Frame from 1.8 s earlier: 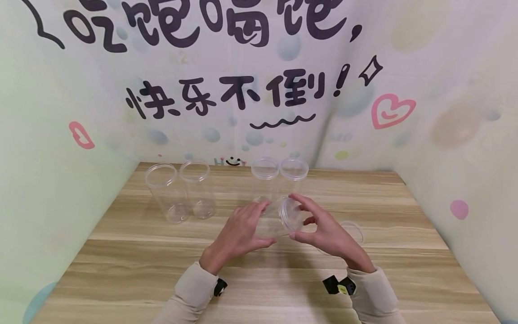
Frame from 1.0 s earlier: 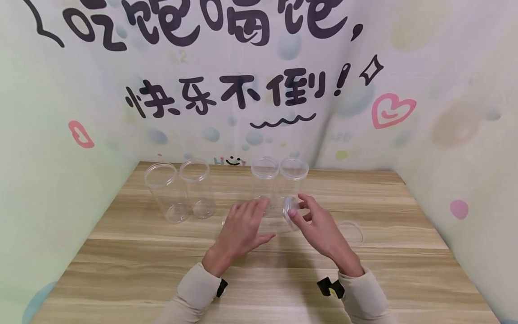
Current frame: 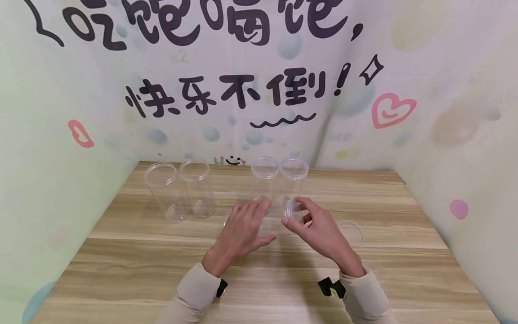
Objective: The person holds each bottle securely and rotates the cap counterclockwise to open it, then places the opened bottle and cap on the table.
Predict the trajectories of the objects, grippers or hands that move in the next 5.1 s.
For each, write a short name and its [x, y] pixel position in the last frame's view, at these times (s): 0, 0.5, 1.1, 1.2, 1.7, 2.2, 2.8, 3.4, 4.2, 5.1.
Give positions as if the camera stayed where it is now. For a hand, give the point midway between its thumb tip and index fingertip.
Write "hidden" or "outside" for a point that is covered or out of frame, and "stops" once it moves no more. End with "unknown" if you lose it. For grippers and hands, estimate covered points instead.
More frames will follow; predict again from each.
clear plastic bottle: [257, 219] [258, 218] [257, 217] [257, 217] [256, 214] [254, 209] [246, 202] [240, 195] [234, 191] [234, 190]
clear round screw cap: [291, 213] [291, 212] [294, 212] [294, 211] [298, 210] [302, 208] [306, 211] [314, 215] [324, 221] [334, 225]
left hand: [271, 220] [270, 219] [269, 217] [269, 217] [266, 214] [260, 208] [252, 198] [244, 191] [235, 188] [234, 186]
right hand: [286, 210] [287, 208] [289, 207] [289, 206] [291, 207] [296, 208] [300, 212] [307, 215] [317, 220] [328, 222]

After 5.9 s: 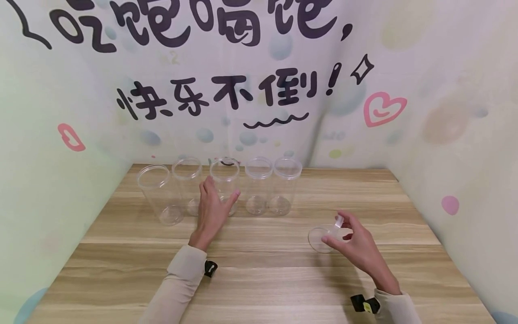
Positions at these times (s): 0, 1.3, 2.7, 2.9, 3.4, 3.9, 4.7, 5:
clear round screw cap: [336, 228] [346, 232] [344, 233] [345, 234] [347, 237] [347, 240] [347, 245] [346, 246]
left hand: [225, 183] [224, 184] [244, 204] [246, 200] [251, 193] [251, 189] [255, 185] [255, 183]
right hand: [329, 224] [341, 231] [337, 232] [338, 233] [341, 235] [342, 238] [341, 243] [342, 245]

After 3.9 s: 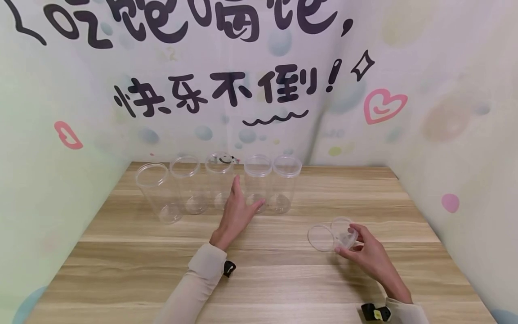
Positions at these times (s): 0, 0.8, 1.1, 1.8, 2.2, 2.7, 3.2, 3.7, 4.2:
clear round screw cap: [346, 238] [346, 243] [346, 244] [348, 247] [347, 247] [343, 247] stops
left hand: [250, 187] [254, 183] [254, 181] [258, 180] [257, 181] stops
right hand: [341, 237] [341, 241] [342, 243] [345, 244] [344, 244] [342, 248] stops

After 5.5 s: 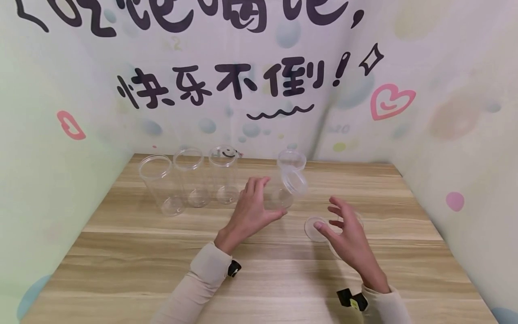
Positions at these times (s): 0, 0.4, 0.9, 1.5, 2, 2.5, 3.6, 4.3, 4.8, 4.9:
clear plastic bottle: [272, 197] [277, 205] [278, 211] stops
clear round screw cap: [295, 180] [306, 193] [309, 202] [312, 207] [310, 208] [309, 208] [306, 209] stops
left hand: [277, 196] [283, 204] [285, 209] [287, 214] [286, 213] stops
right hand: [321, 210] [313, 205] [310, 201] [305, 201] [304, 202] [303, 204] [299, 207] stops

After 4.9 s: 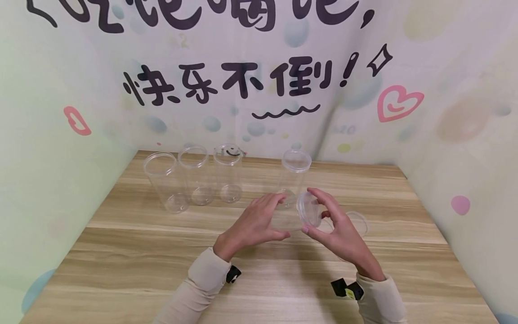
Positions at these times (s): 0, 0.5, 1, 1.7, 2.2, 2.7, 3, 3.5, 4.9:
right hand: [304, 209] [318, 197] [309, 203] [305, 207] [305, 207] [306, 207] [307, 209] [307, 211] [308, 201]

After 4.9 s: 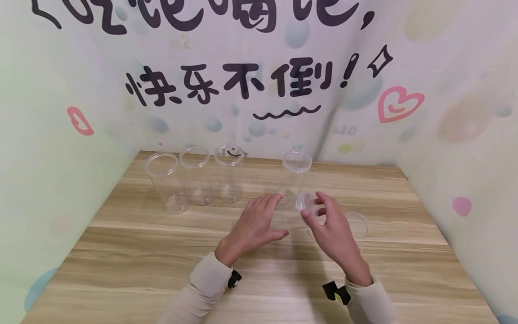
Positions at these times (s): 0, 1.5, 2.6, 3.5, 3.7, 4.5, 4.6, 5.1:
right hand: [308, 201] [301, 205] [299, 210] [311, 199] [311, 199] [305, 203] stops

